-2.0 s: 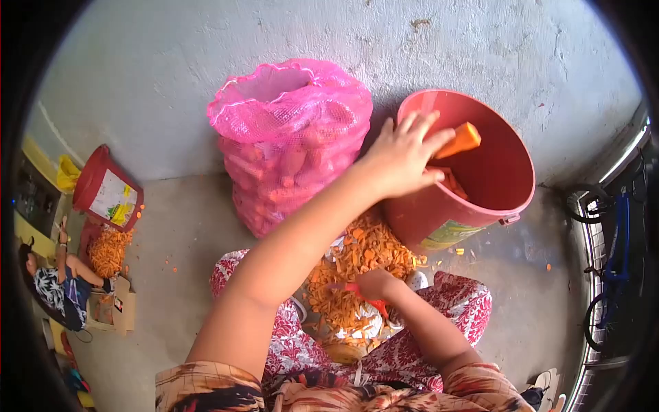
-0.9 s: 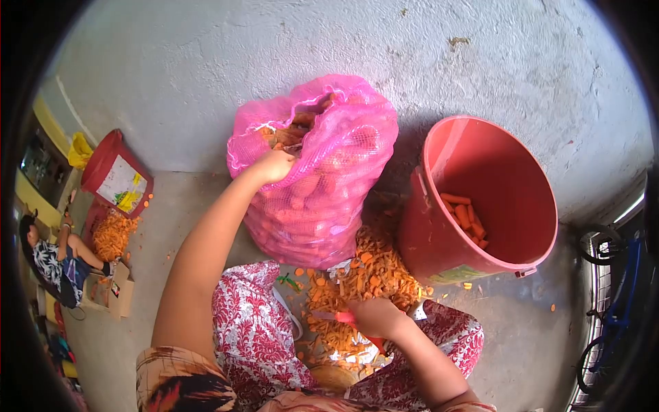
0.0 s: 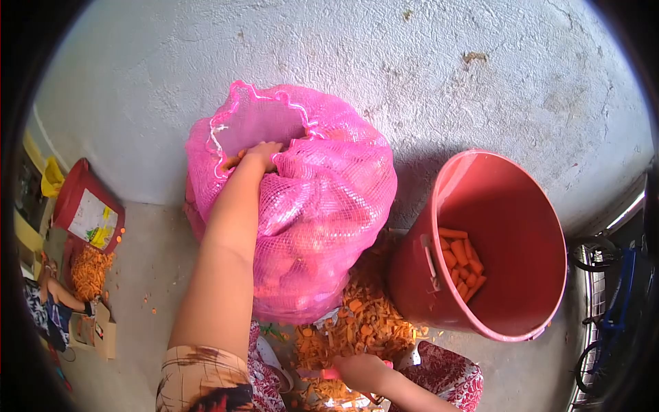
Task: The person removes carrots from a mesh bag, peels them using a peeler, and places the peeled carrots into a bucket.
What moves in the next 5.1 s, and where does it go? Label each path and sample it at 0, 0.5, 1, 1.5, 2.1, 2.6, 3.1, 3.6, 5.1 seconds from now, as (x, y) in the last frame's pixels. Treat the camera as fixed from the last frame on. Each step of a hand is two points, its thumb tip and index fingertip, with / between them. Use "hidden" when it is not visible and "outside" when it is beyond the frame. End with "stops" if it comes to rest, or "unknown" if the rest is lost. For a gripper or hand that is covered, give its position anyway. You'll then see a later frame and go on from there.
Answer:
pink mesh bag of carrots: (297, 204) (296, 200) (293, 208) (284, 219) stops
large carrot: hidden hidden (269, 151) (203, 209) outside outside outside outside outside
orange plastic peeler: (371, 393) (371, 383) (369, 388) (355, 407) (384, 405) outside outside outside (439, 395)
red-handled knife: (326, 374) (329, 362) (331, 365) (329, 390) (399, 385) outside outside outside (480, 391)
left hand: (283, 163)/(279, 150) (285, 159)/(279, 143) (261, 155)/(256, 146) (212, 256)/(172, 202) outside outside outside outside outside
right hand: (344, 373)/(343, 366) (346, 362)/(348, 357) (344, 366)/(348, 359) (338, 396)/(341, 386) (380, 395)/(379, 389) outside outside outside (465, 387)/(470, 384)

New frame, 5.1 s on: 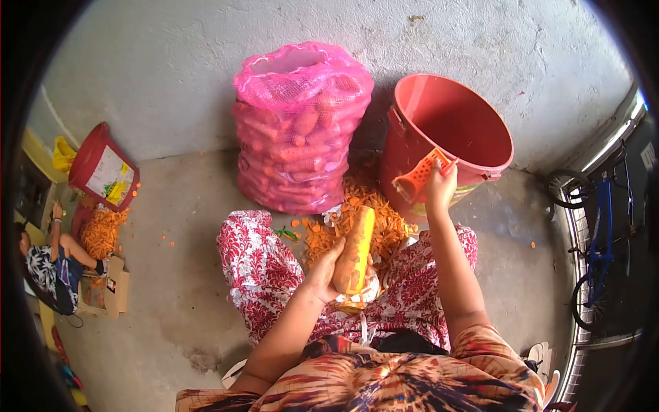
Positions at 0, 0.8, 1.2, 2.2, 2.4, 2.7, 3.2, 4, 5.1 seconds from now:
large carrot: (355, 250) (349, 235) (352, 252) (355, 248) (353, 242) (353, 256) (350, 239) (351, 249) (353, 243)
orange plastic peeler: (422, 175) (374, 220) (369, 218) (432, 186) (386, 212) (372, 220) (384, 214) (435, 186) (378, 213)
red-handled knife: (449, 168) (399, 198) (396, 211) (458, 189) (413, 212) (399, 216) (415, 212) (457, 185) (405, 213)
left hand: (342, 235)/(365, 241) (340, 224)/(359, 224) (345, 227)/(365, 232) (342, 237)/(365, 245) (345, 231)/(363, 235) (344, 233)/(364, 238) (342, 227)/(362, 230) (341, 239)/(359, 244) (344, 230)/(363, 235)
right hand: (436, 161)/(439, 163) (373, 211)/(369, 209) (370, 216)/(370, 213) (438, 179)/(435, 180) (386, 211)/(384, 210) (377, 215)/(376, 212) (384, 213)/(382, 211) (443, 177)/(441, 179) (380, 210)/(378, 207)

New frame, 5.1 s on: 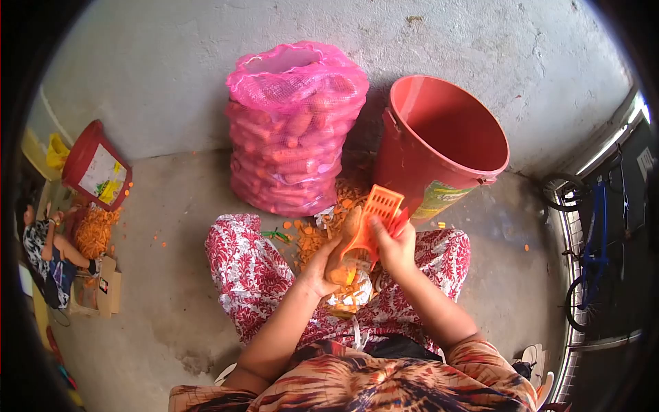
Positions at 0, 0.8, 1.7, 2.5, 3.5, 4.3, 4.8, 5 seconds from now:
large carrot: (345, 249) (344, 251) (348, 250) (352, 256) (344, 243) (349, 256) (343, 242) (353, 262)
orange plastic peeler: (372, 219) (393, 199) (392, 205) (405, 187) (397, 186) (411, 189) (363, 239) (375, 215)
red-handled knife: (399, 219) (419, 202) (419, 204) (428, 189) (422, 190) (435, 196) (394, 244) (404, 217)
left hand: (336, 235)/(356, 241) (334, 239)/(354, 244) (341, 237)/(361, 245) (341, 243)/(363, 253) (333, 233)/(355, 241) (342, 241)/(363, 250) (336, 233)/(359, 236) (343, 241)/(363, 252)
right hand: (373, 217)/(371, 213) (393, 199)/(391, 200) (392, 207)/(390, 205) (406, 185)/(405, 186) (399, 186)/(396, 187) (412, 186)/(411, 191) (361, 239)/(363, 232) (376, 215)/(377, 213)

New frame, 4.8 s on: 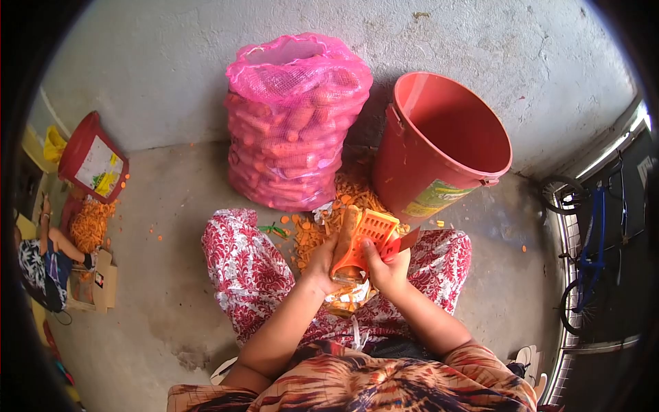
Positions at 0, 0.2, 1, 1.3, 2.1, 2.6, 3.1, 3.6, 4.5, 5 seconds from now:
large carrot: (345, 241) (355, 262) (337, 248) (342, 250) (348, 235) (334, 229) (338, 230) (344, 254) (340, 236) (341, 243)
orange plastic peeler: (367, 239) (380, 214) (367, 217) (356, 232) (374, 232) (387, 225) (361, 233) (386, 185) (390, 202) (349, 236)
red-handled knife: (398, 245) (408, 218) (394, 218) (386, 230) (409, 237) (420, 233) (392, 234) (415, 189) (418, 202) (371, 240)
left hand: (337, 231)/(361, 235) (345, 240)/(366, 251) (327, 234)/(349, 237) (336, 224)/(357, 227) (340, 225)/(361, 229) (325, 221)/(329, 220) (328, 221)/(349, 222) (334, 226)/(352, 229) stops
right hand: (365, 240)/(367, 232) (380, 214)/(381, 212) (368, 215)/(367, 213) (356, 230)/(357, 226) (373, 234)/(377, 223) (384, 225)/(385, 220) (357, 233)/(359, 225) (387, 188)/(390, 183) (391, 200)/(390, 199) (346, 238)/(349, 233)

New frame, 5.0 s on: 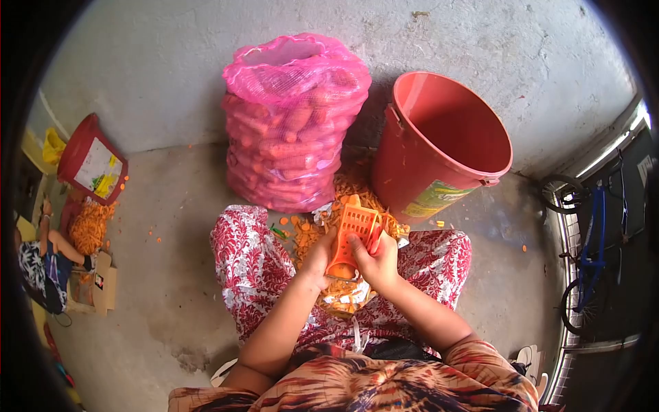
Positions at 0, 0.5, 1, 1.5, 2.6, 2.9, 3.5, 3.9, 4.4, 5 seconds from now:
large carrot: (345, 242) (342, 254) (342, 248) (342, 244) (346, 267) (338, 247) (345, 256) (337, 253) (336, 263) (337, 254)
orange plastic peeler: (353, 235) (394, 188) (362, 219) (365, 233) (391, 195) (397, 187) (420, 173) (398, 195) (348, 238) (368, 219)
red-handled knife: (376, 238) (417, 190) (389, 221) (395, 233) (414, 202) (421, 190) (444, 175) (419, 196) (371, 244) (395, 223)
left hand: (333, 227)/(353, 229) (331, 239)/(354, 247) (329, 229)/(349, 233) (337, 231)/(357, 232) (340, 249)/(359, 259) (325, 240)/(345, 244) (333, 244)/(354, 255) (325, 241)/(347, 250) (328, 238)/(348, 247) (327, 243)/(348, 253)
right hand: (351, 237)/(353, 231) (393, 189)/(396, 196) (364, 220)/(367, 213) (362, 236)/(364, 228) (390, 200)/(397, 208) (396, 188)/(398, 186) (422, 170)/(423, 168) (397, 194)/(398, 193) (350, 239)/(353, 232) (366, 221)/(366, 218)

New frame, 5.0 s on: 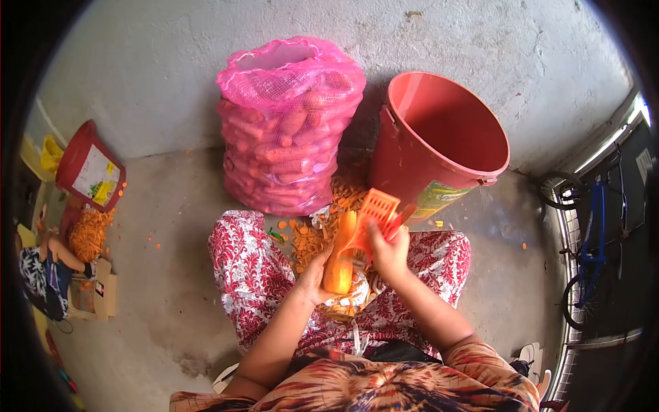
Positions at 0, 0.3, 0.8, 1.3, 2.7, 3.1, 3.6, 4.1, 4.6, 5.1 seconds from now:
large carrot: (341, 254) (342, 268) (345, 269) (334, 252) (320, 223) (325, 222) (323, 224) (338, 235) stops
orange plastic peeler: (371, 218) (357, 230) (438, 180) (348, 236) (358, 246) (358, 243) (353, 243) (379, 198) (375, 195) (383, 193)
red-handled knife: (397, 221) (380, 231) (460, 182) (376, 228) (363, 233) (361, 230) (356, 230) (394, 197) (390, 199) (401, 191)
left hand: (331, 244)/(352, 254) (333, 248)/(353, 257) (332, 255)/(352, 266) (323, 242)/(341, 243) (314, 236)/(313, 214) (316, 236)/(316, 214) (314, 238)/(315, 214) (332, 248)/(334, 225) (327, 244)/(329, 222) (326, 245)/(329, 224)
right hand: (370, 220)/(369, 218) (360, 229)/(363, 226) (442, 174)/(441, 176) (348, 235)/(348, 233) (356, 245)/(355, 245) (354, 240)/(353, 242) (355, 240)/(358, 239) (380, 201)/(382, 202) (378, 195)/(379, 198) (389, 191)/(392, 202)

